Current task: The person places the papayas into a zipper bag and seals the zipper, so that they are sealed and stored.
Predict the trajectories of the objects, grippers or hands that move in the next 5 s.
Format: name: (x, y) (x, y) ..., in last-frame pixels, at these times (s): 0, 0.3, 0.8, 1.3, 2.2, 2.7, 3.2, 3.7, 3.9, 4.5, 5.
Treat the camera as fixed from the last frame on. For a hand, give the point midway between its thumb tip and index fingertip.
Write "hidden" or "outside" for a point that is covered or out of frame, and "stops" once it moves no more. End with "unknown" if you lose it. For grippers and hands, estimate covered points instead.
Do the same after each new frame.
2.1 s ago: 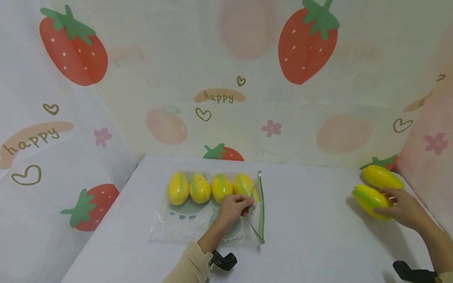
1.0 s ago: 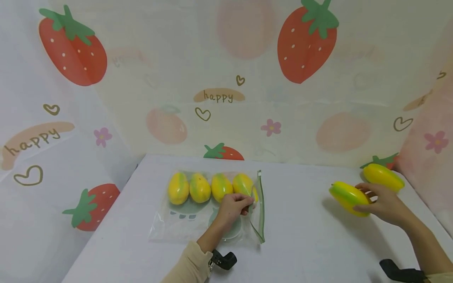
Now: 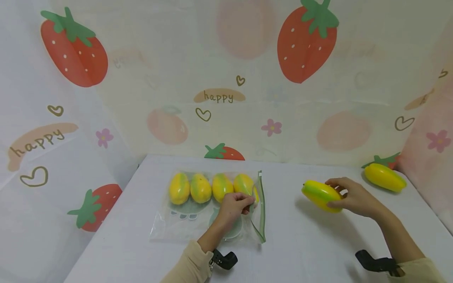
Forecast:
yellow-green papaya: (323, 197) (315, 196) (305, 198) (294, 201) (274, 216) (259, 217) (255, 217) (251, 218) (248, 219) (241, 221) (238, 223)
right hand: (316, 190) (309, 191) (299, 192) (290, 195) (269, 207) (256, 208) (260, 207) (258, 208) (255, 208) (250, 211) (264, 198)

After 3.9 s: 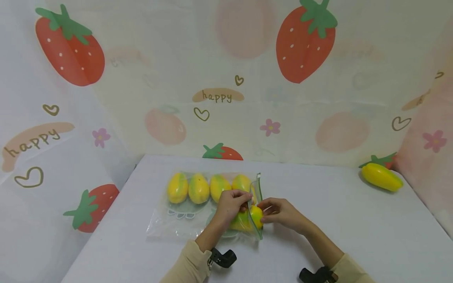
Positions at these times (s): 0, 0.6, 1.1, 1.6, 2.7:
yellow-green papaya: (246, 219) (239, 221) stops
right hand: (254, 208) (249, 211) (262, 198) (277, 185) (331, 163)

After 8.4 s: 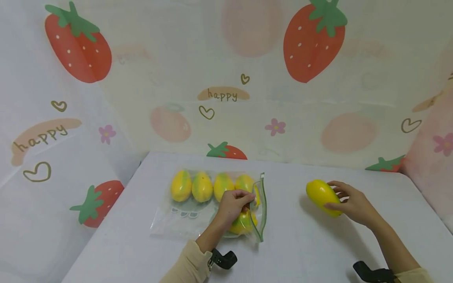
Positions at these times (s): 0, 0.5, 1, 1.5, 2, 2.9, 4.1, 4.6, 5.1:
yellow-green papaya: (239, 222) (239, 222) (239, 222) (239, 222) (239, 222) (239, 222) (217, 217) (214, 216) (208, 216)
yellow-green papaya: (324, 197) (312, 199) (302, 203) (294, 207) (287, 210) (274, 217) (257, 215) (253, 218) (246, 218)
right hand: (315, 190) (304, 192) (294, 197) (287, 200) (280, 203) (267, 210) (252, 206) (257, 212) (254, 211)

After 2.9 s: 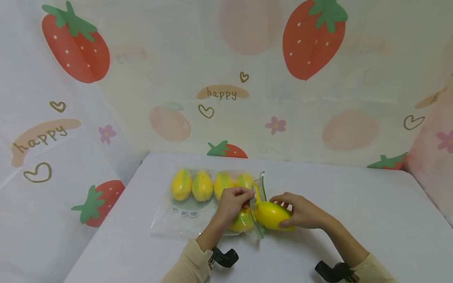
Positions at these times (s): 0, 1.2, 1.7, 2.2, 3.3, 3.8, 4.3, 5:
yellow-green papaya: (238, 221) (217, 217) (214, 216) (208, 215) (196, 216) stops
yellow-green papaya: (274, 216) (257, 215) (253, 217) (246, 218) (234, 220) stops
right hand: (268, 209) (253, 205) (258, 211) (255, 210) (256, 203) (260, 193) (261, 184) (258, 177)

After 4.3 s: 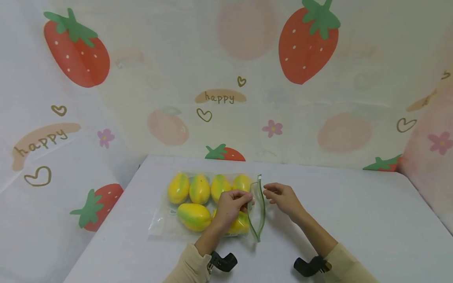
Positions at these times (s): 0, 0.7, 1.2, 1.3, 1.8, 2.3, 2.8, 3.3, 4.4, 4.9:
left hand: (248, 191) (249, 192) (251, 196) (251, 197) (254, 208) (259, 209) (251, 172) (250, 159) (256, 168) (253, 165)
right hand: (259, 185) (256, 179) (254, 177) (254, 176) (255, 174) (256, 173) (255, 174) (255, 173) (255, 172) (255, 179)

